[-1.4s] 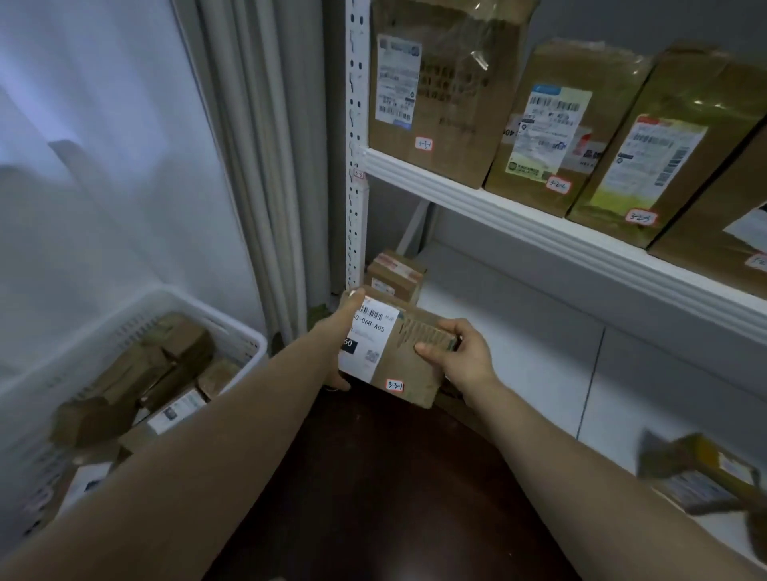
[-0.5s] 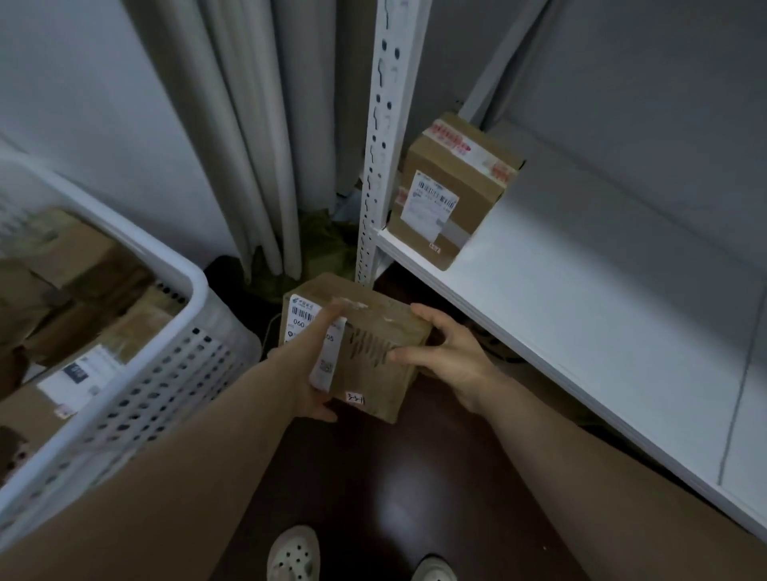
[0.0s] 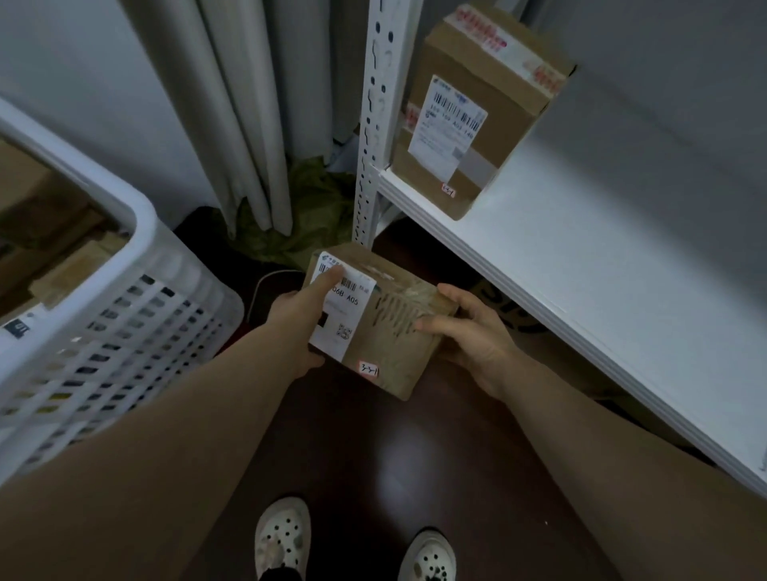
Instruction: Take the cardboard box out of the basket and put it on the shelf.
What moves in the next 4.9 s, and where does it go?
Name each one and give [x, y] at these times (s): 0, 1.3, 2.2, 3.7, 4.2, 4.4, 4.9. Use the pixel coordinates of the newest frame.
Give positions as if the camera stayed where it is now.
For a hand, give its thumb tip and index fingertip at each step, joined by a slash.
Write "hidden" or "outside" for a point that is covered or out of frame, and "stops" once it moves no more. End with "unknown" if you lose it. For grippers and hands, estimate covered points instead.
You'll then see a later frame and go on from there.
brown cardboard box with 060 label: [375, 319] [398, 322] [583, 312] hidden hidden outside outside
left hand: [344, 269]/[324, 298] [358, 289]/[345, 301] [454, 239]/[422, 266] unknown
right hand: [410, 326]/[430, 285] [451, 296]/[449, 302] [632, 268]/[608, 289] unknown

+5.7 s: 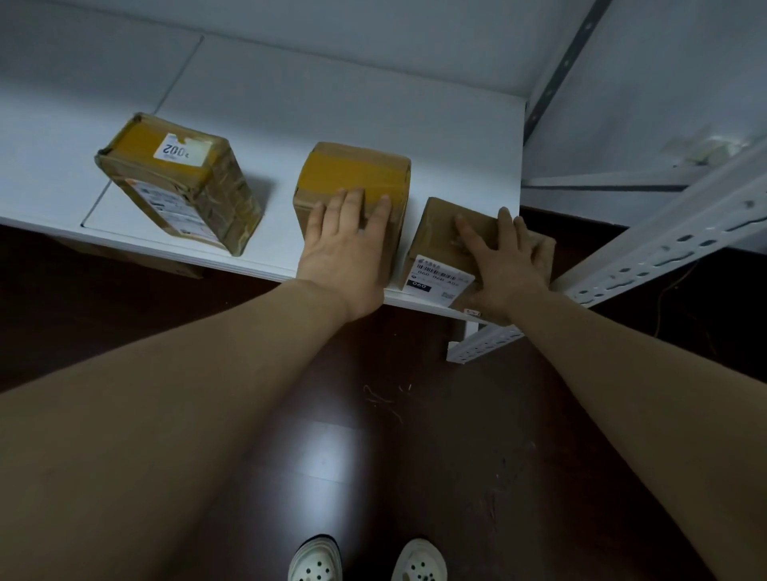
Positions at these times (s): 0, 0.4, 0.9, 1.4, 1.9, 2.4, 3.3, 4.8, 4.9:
left hand: [375, 275]/[384, 186] [377, 280]/[386, 186] [375, 279]/[379, 180] [102, 338]/[16, 94] unknown
right hand: [457, 296]/[459, 211] [464, 285]/[455, 208] [459, 285]/[455, 200] [259, 346]/[223, 166] unknown

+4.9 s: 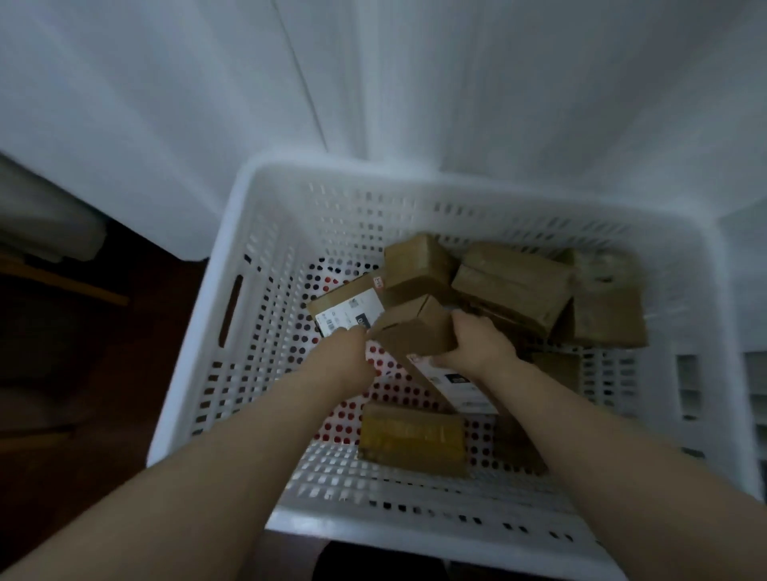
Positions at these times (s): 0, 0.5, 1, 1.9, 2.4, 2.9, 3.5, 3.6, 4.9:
flat brown cardboard box with 010 label: [434, 355] outside hidden hidden hidden hidden hidden hidden hidden
left hand: [366, 359]/[364, 332] [600, 510]/[596, 384] unknown
right hand: [424, 358]/[441, 323] outside unknown

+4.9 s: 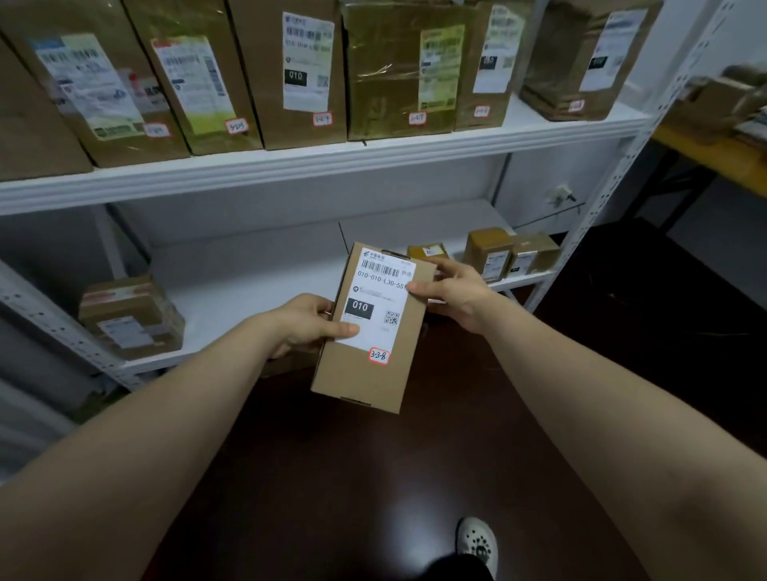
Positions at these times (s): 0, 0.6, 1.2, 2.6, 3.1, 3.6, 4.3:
flat brown cardboard box with 010 label: [374, 328] [485, 323] [474, 326] [481, 264] [471, 261] [460, 263] [459, 257]
small yellow-taped box with 2002 sticker: [428, 254] [428, 254] [428, 254] [428, 254] [434, 258] [420, 262] [412, 256]
left hand: [358, 331]/[352, 320] [459, 322]/[434, 300] [459, 329]/[442, 312] [445, 280]/[434, 262] [430, 270]/[430, 237] [419, 273]/[415, 241] [456, 260]/[446, 233]
right hand: [405, 291]/[418, 264] [498, 314]/[503, 299] [485, 311]/[491, 304] [494, 264]/[486, 247] [485, 256]/[474, 245] [476, 257]/[462, 247] [471, 256]/[461, 241]

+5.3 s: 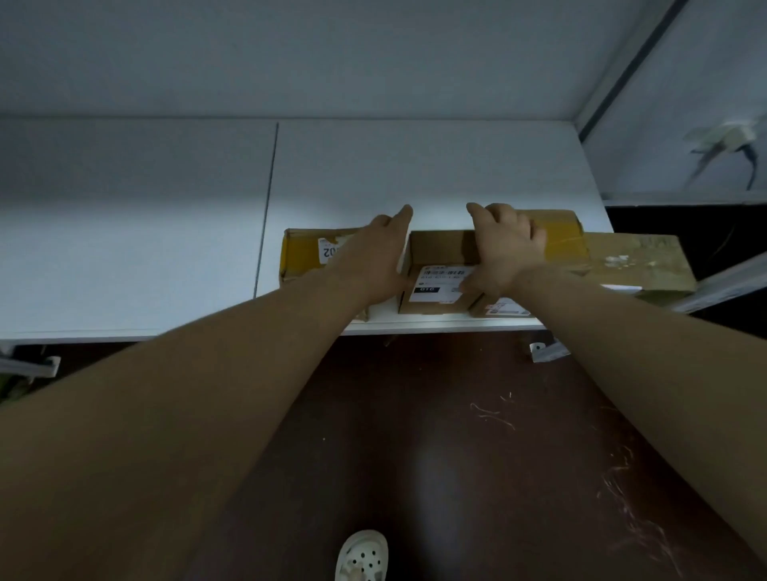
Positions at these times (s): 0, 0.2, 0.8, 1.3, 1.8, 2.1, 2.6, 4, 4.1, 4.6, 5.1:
flat brown cardboard box with 010 label: [441, 272] [503, 300] stops
left hand: [417, 279]/[410, 197] [381, 283]/[380, 194] unknown
right hand: [462, 285]/[471, 203] [431, 297]/[439, 199] unknown

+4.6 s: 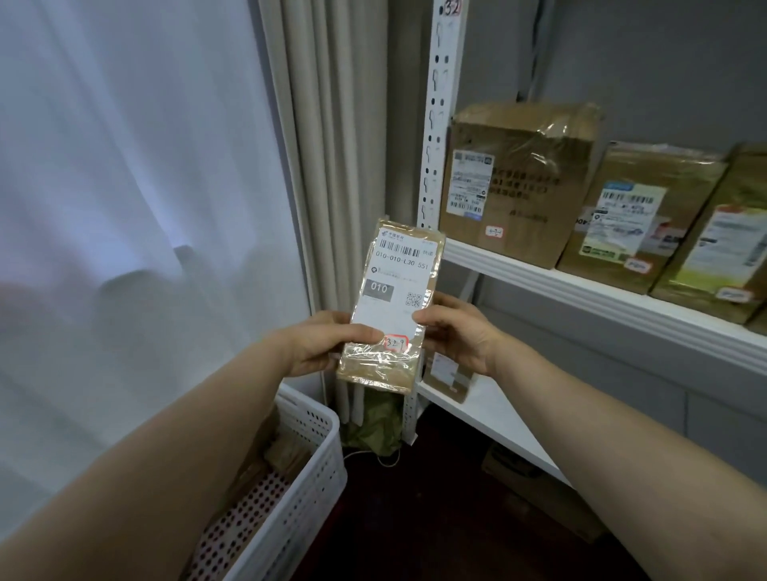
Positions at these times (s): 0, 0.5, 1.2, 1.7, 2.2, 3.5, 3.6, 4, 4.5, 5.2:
narrow box wrapped in shiny tape: [392, 305] [457, 323] [731, 490] outside hidden hidden outside outside outside outside
left hand: [380, 342]/[380, 333] [487, 316]/[462, 302] outside outside unknown
right hand: [409, 322]/[408, 300] [493, 342]/[493, 306] outside unknown

